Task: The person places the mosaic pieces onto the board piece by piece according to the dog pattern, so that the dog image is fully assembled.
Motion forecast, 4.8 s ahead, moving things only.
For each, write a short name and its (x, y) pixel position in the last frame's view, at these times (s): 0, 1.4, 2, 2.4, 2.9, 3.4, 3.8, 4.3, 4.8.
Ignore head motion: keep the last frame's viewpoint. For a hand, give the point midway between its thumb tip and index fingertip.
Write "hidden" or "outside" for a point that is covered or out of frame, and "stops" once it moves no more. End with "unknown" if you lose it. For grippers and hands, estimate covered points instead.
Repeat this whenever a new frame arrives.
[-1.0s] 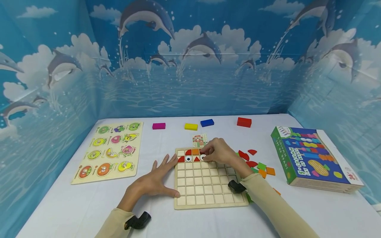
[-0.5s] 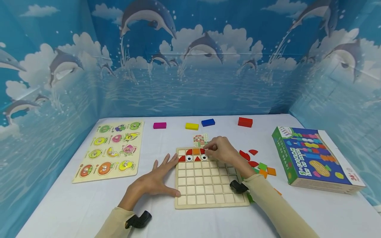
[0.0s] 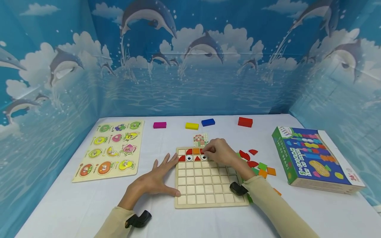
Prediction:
red quarter-circle tile: (253, 152) hidden (253, 151) (249, 153) (216, 157) (213, 159) stops
right hand: (209, 154) (226, 148) (257, 152) (252, 152) (222, 154) (218, 155) (217, 159) (218, 157) (232, 152)

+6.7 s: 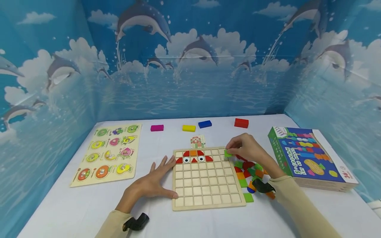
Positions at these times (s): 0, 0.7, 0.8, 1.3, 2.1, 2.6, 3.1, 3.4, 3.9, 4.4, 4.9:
green square tile: (228, 153) (186, 161) (184, 162) (180, 165) stops
red quarter-circle tile: (238, 154) (238, 154) (238, 154) (238, 154) (238, 154) (238, 154) (238, 154) (238, 154) (238, 154) (231, 150) (204, 159)
right hand: (232, 152) (193, 158) (190, 159) (187, 162) (187, 162) (209, 155) (235, 152) (241, 153) (243, 156) (234, 152) (209, 156)

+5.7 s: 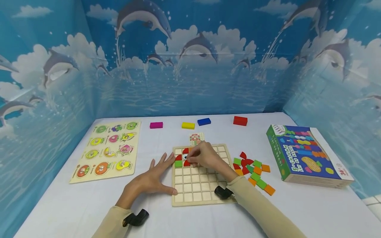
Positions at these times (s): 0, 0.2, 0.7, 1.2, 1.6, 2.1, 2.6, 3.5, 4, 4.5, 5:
red quarter-circle tile: (243, 155) (243, 155) (243, 155) (243, 155) (243, 155) (243, 155) (244, 151) (208, 163) (203, 163) stops
right hand: (193, 160) (193, 161) (196, 158) (219, 148) (236, 148) (245, 154) (247, 155) (211, 159) (206, 160) stops

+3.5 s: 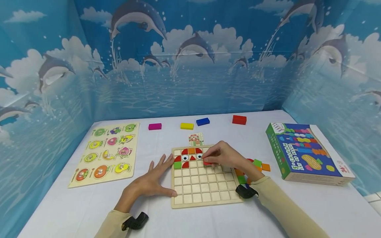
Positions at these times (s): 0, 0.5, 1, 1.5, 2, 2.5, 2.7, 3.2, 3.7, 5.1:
green square tile: (237, 161) (237, 161) (237, 161) (237, 161) (237, 161) (237, 161) (236, 161) (236, 159) (233, 156) (208, 162)
right hand: (210, 159) (205, 160) (205, 161) (207, 161) (227, 147) (241, 158) (241, 160) (241, 159) (237, 153) (214, 159)

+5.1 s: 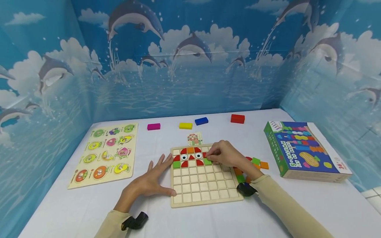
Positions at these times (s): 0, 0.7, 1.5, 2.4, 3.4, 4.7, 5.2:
red quarter-circle tile: (242, 161) (242, 161) (242, 161) (241, 159) (239, 156) (189, 168) (178, 171)
right hand: (213, 158) (216, 159) (239, 153) (244, 161) (243, 158) (195, 167) (183, 168)

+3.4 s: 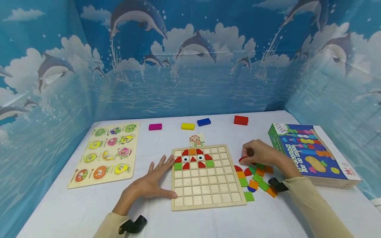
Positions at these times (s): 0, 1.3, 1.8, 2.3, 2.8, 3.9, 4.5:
red quarter-circle tile: (243, 159) (191, 171) (180, 173) stops
right hand: (247, 161) (197, 170) (184, 171) (184, 172) (185, 171) (205, 157) (192, 164)

